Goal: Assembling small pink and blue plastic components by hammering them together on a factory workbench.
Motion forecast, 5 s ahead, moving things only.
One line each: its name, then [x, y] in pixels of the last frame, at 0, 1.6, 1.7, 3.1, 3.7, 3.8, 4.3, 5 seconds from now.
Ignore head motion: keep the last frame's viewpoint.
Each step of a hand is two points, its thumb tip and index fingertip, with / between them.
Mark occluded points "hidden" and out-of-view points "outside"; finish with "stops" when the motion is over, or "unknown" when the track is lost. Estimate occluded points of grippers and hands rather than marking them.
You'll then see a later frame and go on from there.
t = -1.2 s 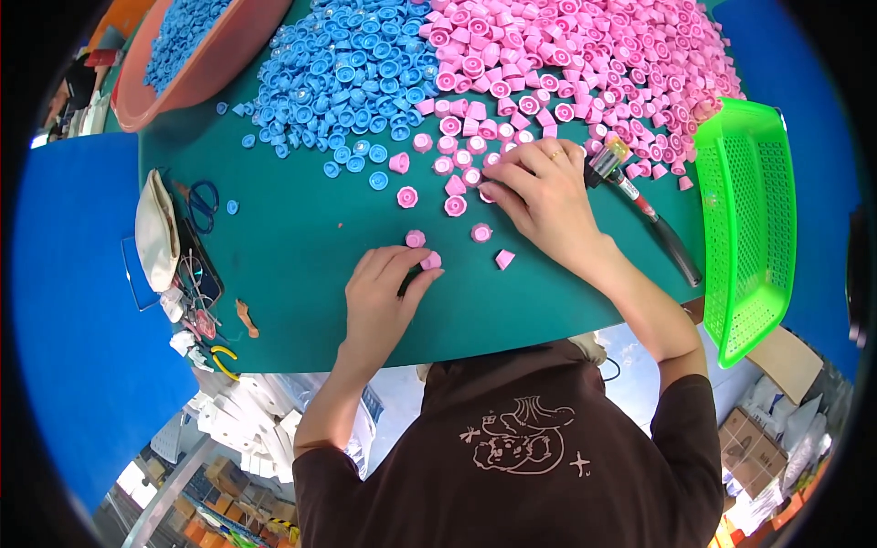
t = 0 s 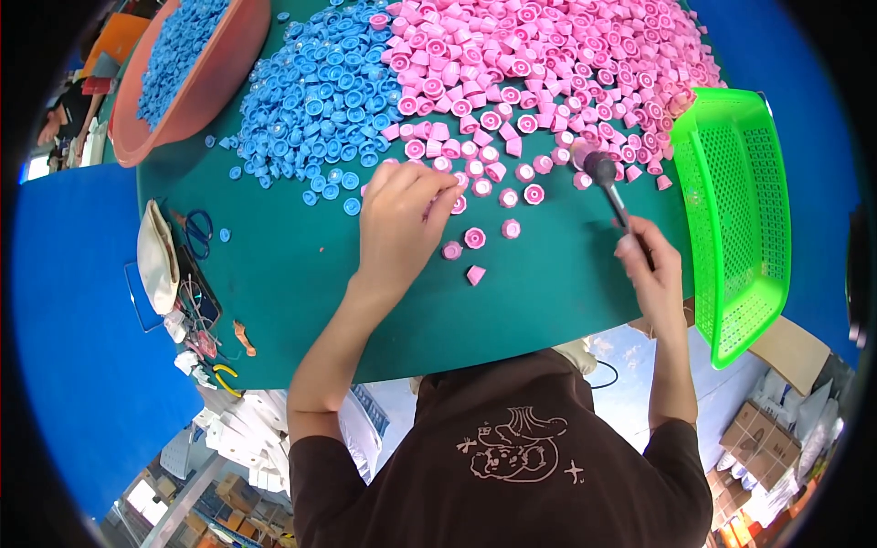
black-handled mallet: [619, 208] [612, 200] [612, 202] [587, 172] [595, 207] [592, 212] [565, 251] [586, 196]
small blue cap: [369, 159] [366, 170] [376, 173] [461, 209] stops
small blue cap: [352, 205] [352, 205] [352, 205] [361, 208] [352, 227] [388, 233] [474, 237] [472, 239]
left hand: [454, 194]/[448, 183] [376, 186]/[364, 168] [388, 191]/[375, 171] [365, 214]/[355, 200] [361, 238]/[348, 219] [400, 245]/[388, 224] [480, 249]/[469, 227] [326, 203]/[317, 193]
right hand: [616, 246]/[618, 226] [615, 254]/[616, 220] [615, 257]/[616, 223] [603, 237]/[604, 191] [611, 259]/[612, 215] [609, 265]/[610, 221] [588, 294]/[588, 254] [600, 258]/[603, 210]

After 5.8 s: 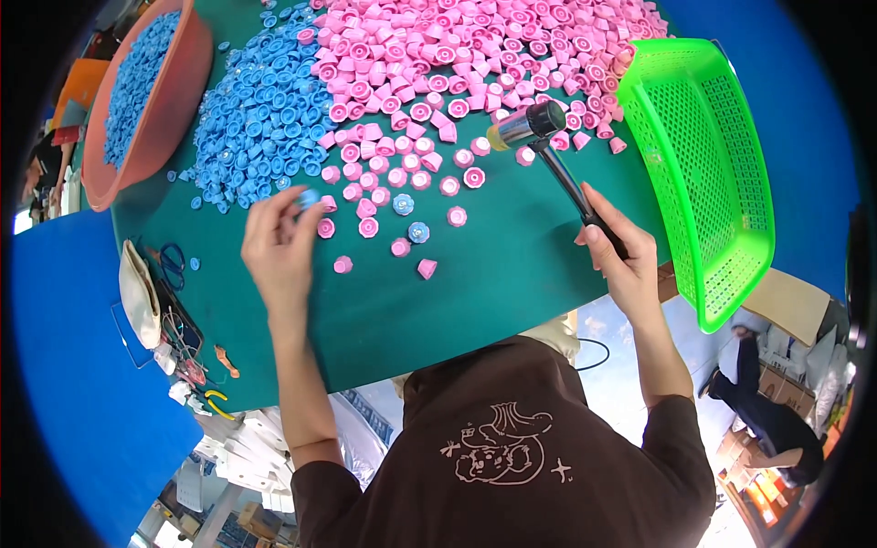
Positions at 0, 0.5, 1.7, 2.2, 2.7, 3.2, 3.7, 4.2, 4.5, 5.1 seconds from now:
black-handled mallet: [560, 175] [559, 201] [549, 169] [525, 180] [497, 199] [492, 213] [444, 230] [510, 157] [494, 173] [478, 211]
small blue cap: [308, 199] [475, 179] stops
small blue cap: hidden hidden hidden [307, 208] [313, 207] [374, 225] [365, 243] [365, 243] [364, 319] [375, 224]
left hand: [330, 206]/[312, 190] [477, 195]/[471, 169] [316, 201]/[307, 197] [308, 222]/[298, 213] [318, 213]/[307, 199] [379, 236]/[369, 218] [313, 241]/[296, 225] [367, 318]/[355, 301] [378, 331]/[361, 312] [383, 233]/[365, 218]
right hand: [584, 231]/[583, 185] [583, 247]/[581, 206] [570, 221]/[569, 175] [551, 235]/[549, 196] [532, 250]/[529, 214] [527, 258]/[523, 221] [499, 263]/[465, 230] [536, 221]/[533, 174] [525, 234]/[524, 187] [517, 254]/[507, 217]

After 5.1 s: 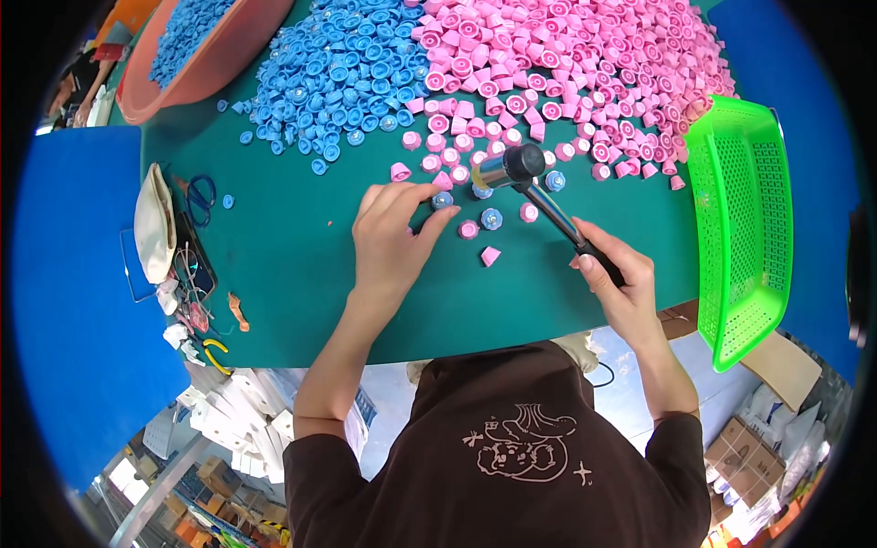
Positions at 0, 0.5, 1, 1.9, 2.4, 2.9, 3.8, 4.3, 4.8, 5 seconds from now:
black-handled mallet: [550, 211] [504, 214] [554, 180] [529, 191] [540, 186] [522, 205] [530, 143] [551, 152] [547, 149] [545, 147]
small blue cap: hidden [321, 163] [316, 187] [390, 187] [364, 184] [410, 193] stops
small blue cap: hidden hidden hidden hidden hidden hidden [329, 153] [330, 158] [331, 162] [440, 124]
left hand: [447, 211]/[435, 191] [382, 213]/[362, 194] [328, 191]/[313, 182] [388, 193]/[386, 178] [377, 194]/[367, 173] [424, 206]/[412, 182] [341, 155]/[334, 146] [317, 163]/[307, 157] [342, 172]/[329, 153] [443, 141]/[436, 116]
right hand: [579, 260]/[575, 223] [559, 257]/[535, 220] [581, 237]/[579, 189] [561, 255]/[559, 211] [569, 252]/[568, 207] [558, 261]/[554, 220] [564, 223]/[558, 176] [582, 221]/[579, 172] [581, 214]/[576, 168] [580, 211]/[575, 163]

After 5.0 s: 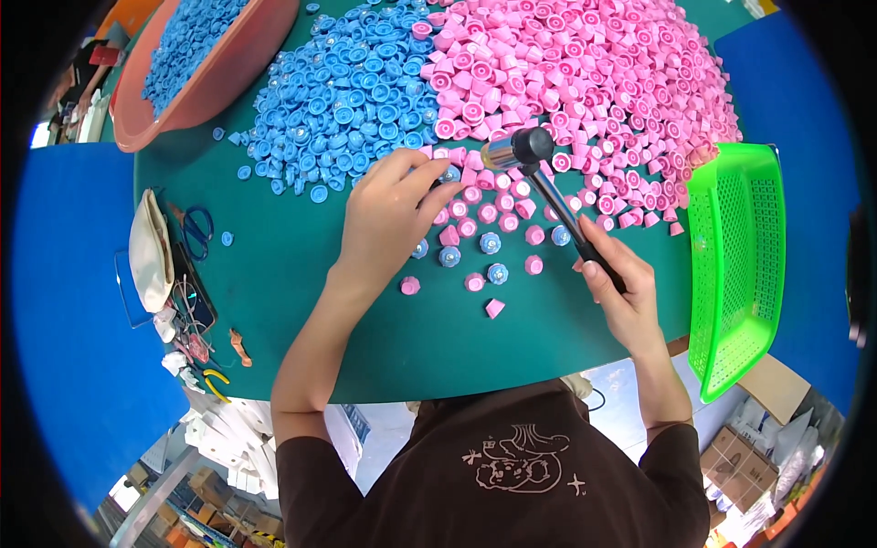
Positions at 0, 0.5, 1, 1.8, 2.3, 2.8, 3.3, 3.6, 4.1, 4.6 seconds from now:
black-handled mallet: [554, 200] [547, 211] [535, 204] [537, 211] [538, 215] [576, 154] [611, 201] [587, 214] [589, 212] [571, 211]
small blue cap: hidden hidden hidden hidden hidden [397, 168] [426, 201] [488, 210] [493, 164] [492, 166]
left hand: [451, 191]/[445, 165] [452, 190]/[442, 170] [458, 191]/[449, 165] [457, 191]/[448, 166] [407, 180]/[394, 152] [398, 179]/[394, 163] [427, 214]/[423, 189] [484, 224]/[493, 197] [485, 182]/[491, 156] [465, 173]/[465, 139]

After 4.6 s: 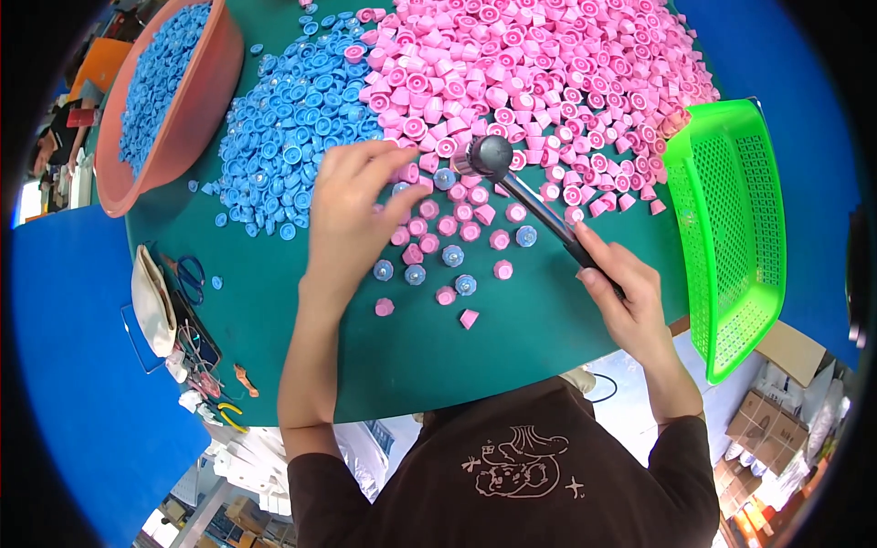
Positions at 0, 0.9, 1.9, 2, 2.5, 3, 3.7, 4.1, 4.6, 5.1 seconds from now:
black-handled mallet: [537, 208] [615, 274] [621, 284] stops
small blue cap: [466, 285] [466, 285] [459, 279] [458, 279] [451, 270] [463, 347] hidden hidden hidden hidden
left hand: [419, 189]/[411, 156] [426, 185]/[423, 166] [301, 208]/[334, 214] [310, 214]/[343, 224] [421, 277]/[408, 251] [374, 264]/[361, 254] [726, 206]/[720, 195] [724, 274]/[724, 247] [487, 296]/[488, 284] [379, 280]/[378, 267]
right hand: [580, 274]/[574, 227] [644, 301]/[652, 286] [469, 290]/[460, 268] [469, 289]/[460, 267] [462, 278]/[450, 250] [466, 353]/[465, 336] [730, 267]/[746, 246] [733, 296]/[732, 281] [589, 264]/[586, 255] [555, 272]/[558, 270]

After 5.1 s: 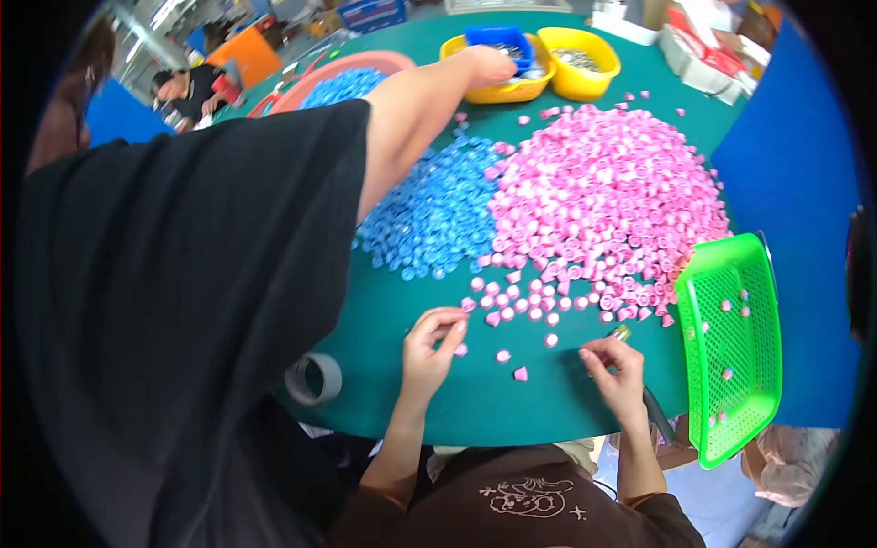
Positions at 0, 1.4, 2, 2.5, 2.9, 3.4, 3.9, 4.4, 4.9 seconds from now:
left hand: [463, 325]/[465, 317] [455, 288]/[456, 281] [381, 535]/[485, 520] [363, 543]/outside [356, 529]/outside [484, 313]/[525, 321] [501, 305]/[537, 319] stops
right hand: [585, 352]/[587, 352] [578, 331]/[579, 330] [581, 331]/[581, 329] [579, 333]/[580, 330] [576, 333]/[578, 330] [580, 328]/[581, 326] [578, 322]/[579, 320] stops

